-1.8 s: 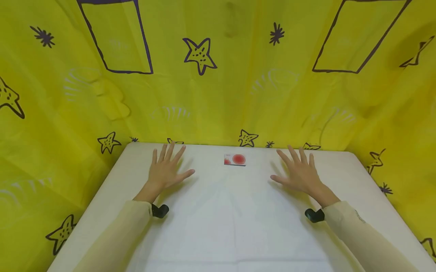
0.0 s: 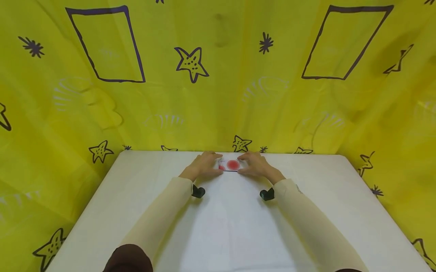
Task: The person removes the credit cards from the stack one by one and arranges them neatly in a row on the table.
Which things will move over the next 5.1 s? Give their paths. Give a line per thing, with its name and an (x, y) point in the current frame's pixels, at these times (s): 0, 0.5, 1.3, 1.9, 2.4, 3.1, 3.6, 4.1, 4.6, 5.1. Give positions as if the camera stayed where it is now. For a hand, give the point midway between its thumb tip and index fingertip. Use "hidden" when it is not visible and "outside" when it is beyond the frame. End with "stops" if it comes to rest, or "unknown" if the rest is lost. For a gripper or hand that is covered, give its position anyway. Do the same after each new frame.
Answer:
white card with red circles: (230, 165) (229, 165) (230, 166) (230, 165) (229, 159) (226, 156) (213, 157) (193, 160) (173, 167) (165, 175)
left hand: (226, 164) (225, 166) (226, 167) (226, 165) (224, 159) (220, 157) (207, 157) (186, 161) (165, 168) (158, 176)
right hand: (241, 167) (240, 167) (241, 168) (241, 167) (241, 161) (238, 159) (224, 160) (206, 163) (186, 169) (177, 176)

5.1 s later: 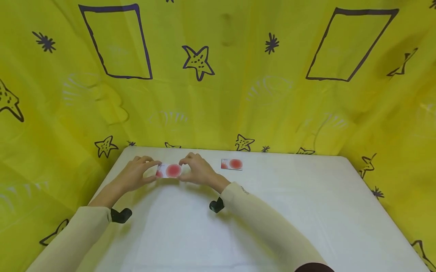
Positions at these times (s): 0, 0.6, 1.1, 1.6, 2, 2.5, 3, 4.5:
white card with red circles: (169, 171) (167, 181) (167, 184) stops
left hand: (162, 172) (160, 182) (161, 184) (161, 185) (161, 185) (161, 185) (163, 182) (175, 165)
right hand: (181, 173) (178, 182) (178, 186) (178, 186) (178, 186) (178, 186) (178, 181) (203, 166)

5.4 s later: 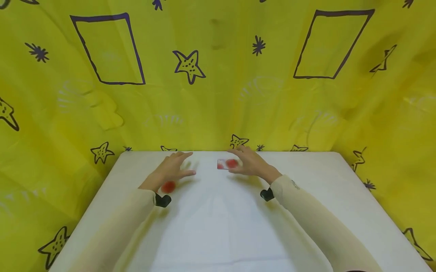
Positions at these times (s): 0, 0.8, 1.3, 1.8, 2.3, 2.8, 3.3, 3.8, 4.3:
white card with red circles: (228, 164) (228, 164) (228, 164) (229, 164) (228, 164) (228, 164) (228, 163) (228, 156) (228, 155)
left hand: (197, 163) (215, 165) (223, 164) (224, 165) (224, 165) (224, 165) (224, 164) (223, 158) (223, 156)
right hand: (231, 162) (237, 162) (237, 164) (238, 166) (238, 166) (238, 166) (238, 165) (238, 158) (239, 157)

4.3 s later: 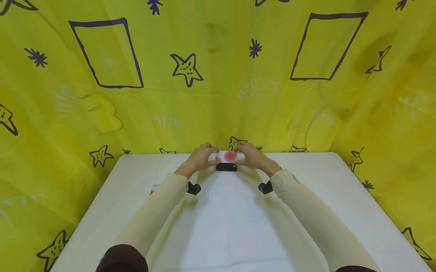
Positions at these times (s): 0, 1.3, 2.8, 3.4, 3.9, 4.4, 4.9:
white card with red circles: (227, 156) (209, 160) (191, 171) (188, 179) (186, 183) (186, 186) (186, 187)
left hand: (222, 158) (203, 162) (184, 173) (181, 181) (181, 185) (180, 189) (180, 189)
right hand: (237, 158) (221, 162) (203, 172) (199, 179) (198, 184) (197, 187) (197, 188)

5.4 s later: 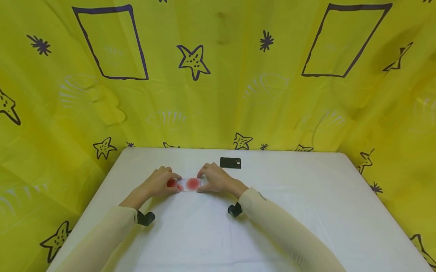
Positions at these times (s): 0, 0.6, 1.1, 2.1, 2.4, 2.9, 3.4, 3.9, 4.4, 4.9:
left hand: (183, 186) (184, 186) (183, 186) (183, 186) (183, 187) (183, 184) (186, 170) (188, 164) (193, 164) (202, 162)
right hand: (200, 186) (200, 186) (200, 186) (200, 186) (200, 186) (201, 184) (202, 173) (205, 169) (211, 166) (227, 163)

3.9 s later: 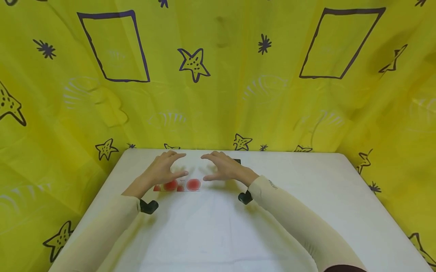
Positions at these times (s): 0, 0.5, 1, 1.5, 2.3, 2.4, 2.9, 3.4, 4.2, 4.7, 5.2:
left hand: (189, 165) (193, 164) (202, 162) (212, 161) (223, 161) (223, 161) (226, 162) stops
right hand: (205, 169) (211, 167) (227, 164) (238, 163) (242, 163) stops

